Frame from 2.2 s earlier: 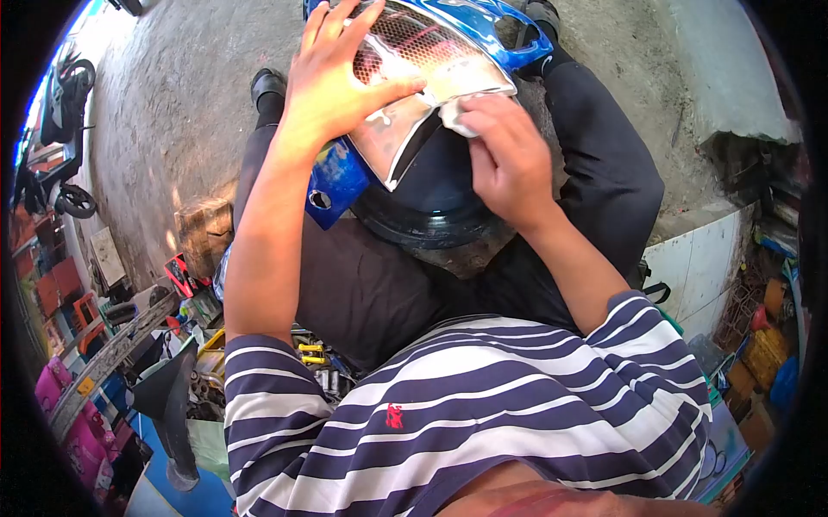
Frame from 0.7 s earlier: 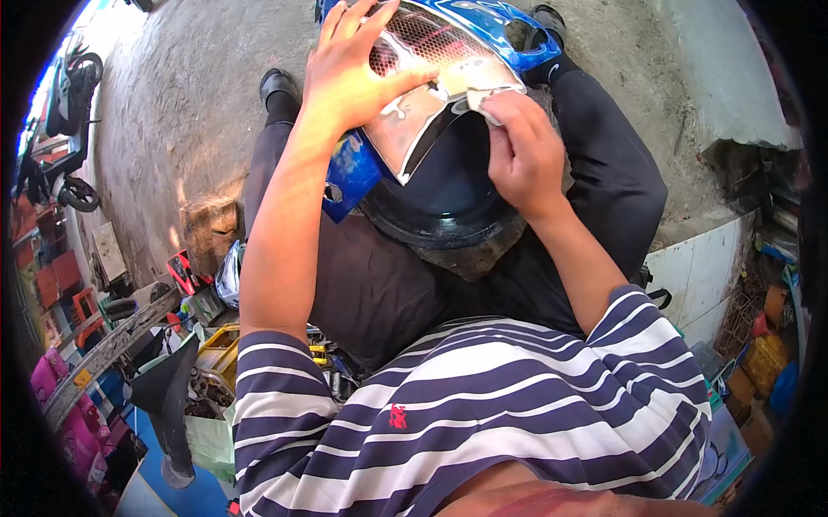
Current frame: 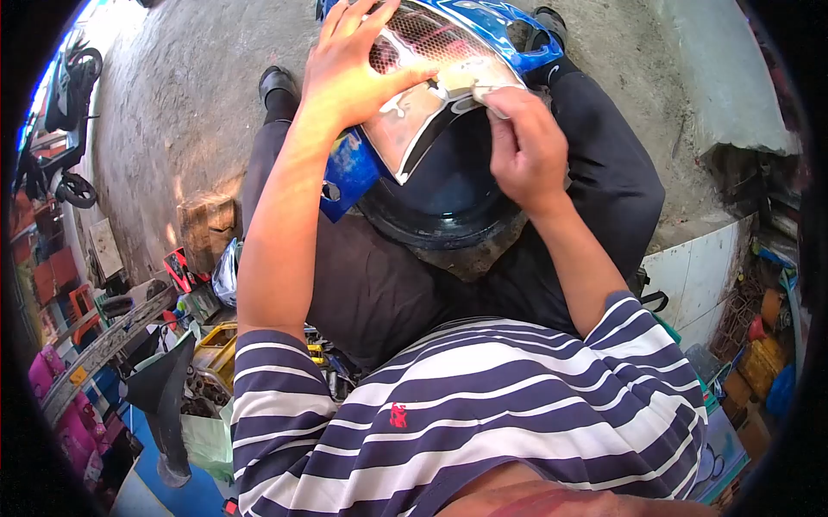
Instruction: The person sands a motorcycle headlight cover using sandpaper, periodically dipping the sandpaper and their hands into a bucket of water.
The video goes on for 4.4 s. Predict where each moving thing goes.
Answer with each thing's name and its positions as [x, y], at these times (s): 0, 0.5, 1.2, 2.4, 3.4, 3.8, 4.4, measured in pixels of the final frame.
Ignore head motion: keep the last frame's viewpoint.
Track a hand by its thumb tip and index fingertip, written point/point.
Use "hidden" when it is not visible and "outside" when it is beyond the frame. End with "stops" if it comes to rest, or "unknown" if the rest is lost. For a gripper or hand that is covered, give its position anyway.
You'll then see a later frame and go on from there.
folded piece of sandpaper: [489, 98] [491, 97] [508, 83] [518, 83] [505, 87] [520, 85] [461, 110]
left hand: [416, 72]/[396, 0] [428, 64]/[419, 20] [434, 71]/[424, 16] [439, 71]/[429, 14] [440, 68]/[429, 13] unknown
right hand: [491, 111]/[491, 99] [501, 108]/[494, 96] [510, 97]/[504, 80] [512, 95]/[513, 85] [512, 98]/[506, 86] [514, 105]/[509, 84] [476, 127]/[466, 109]

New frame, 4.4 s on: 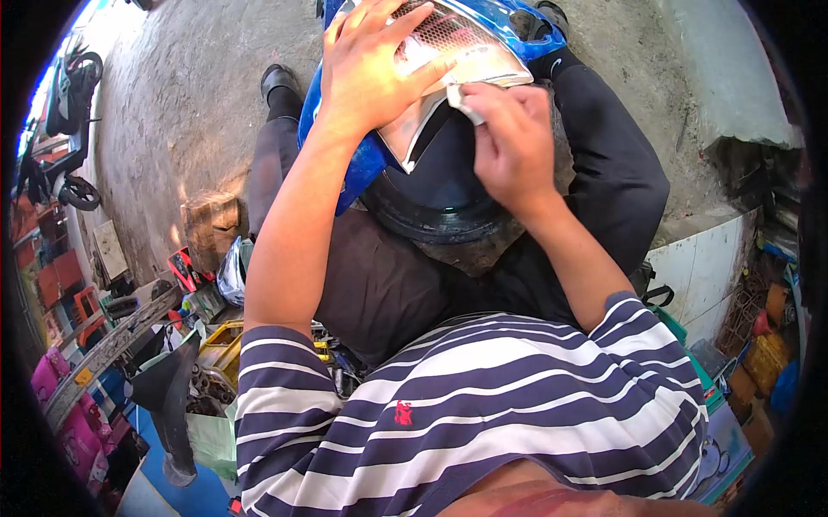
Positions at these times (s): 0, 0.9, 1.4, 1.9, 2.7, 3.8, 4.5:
motorcycle headlight cover with blue fairing: [430, 67] [429, 66] [428, 65] [437, 72] [451, 82] [456, 90] [453, 89]
folded piece of sandpaper: [463, 102] [531, 82] [529, 79] [531, 87] [551, 108] [530, 115] [531, 110]
right hand: [479, 119]/[468, 101] [536, 86]/[536, 74] [536, 92]/[526, 72] [523, 88]/[526, 77] [546, 100]/[546, 96] [522, 111]/[523, 106] [521, 106]/[520, 106]

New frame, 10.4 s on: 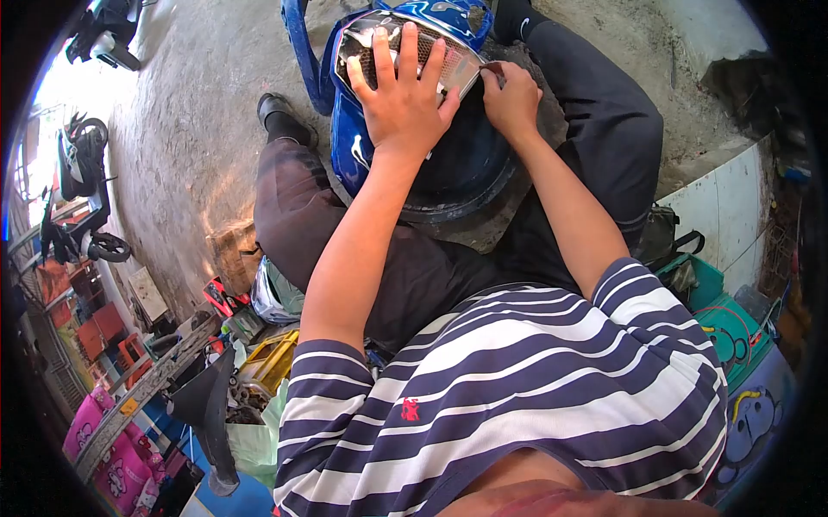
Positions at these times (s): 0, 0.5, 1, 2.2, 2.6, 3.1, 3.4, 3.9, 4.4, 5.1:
motorcycle headlight cover with blue fairing: [408, 69] [406, 68] [408, 70] [408, 70] [408, 73] [406, 81] [397, 83] [396, 82] [402, 85] [391, 76]
folded piece of sandpaper: [495, 72] [487, 81] [483, 88] [471, 108] [475, 100] [611, 158] [677, 162] [500, 57] [490, 69] [493, 116]
left hand: [452, 88]/[443, 45] [451, 86]/[443, 44] [449, 86]/[441, 45] [450, 85]/[444, 44] [449, 87]/[444, 47] [455, 139]/[451, 92] [450, 142]/[441, 96] [429, 161]/[434, 119] [446, 169]/[441, 114] [432, 129]/[438, 81]
right hand: [486, 70]/[486, 69] [477, 80]/[476, 78] [469, 88]/[469, 84] [462, 104]/[463, 100] [462, 103]/[463, 97] [605, 130]/[601, 119] [664, 130]/[657, 105] [485, 78]/[459, 61] [481, 86]/[463, 63] [501, 134]/[488, 119]

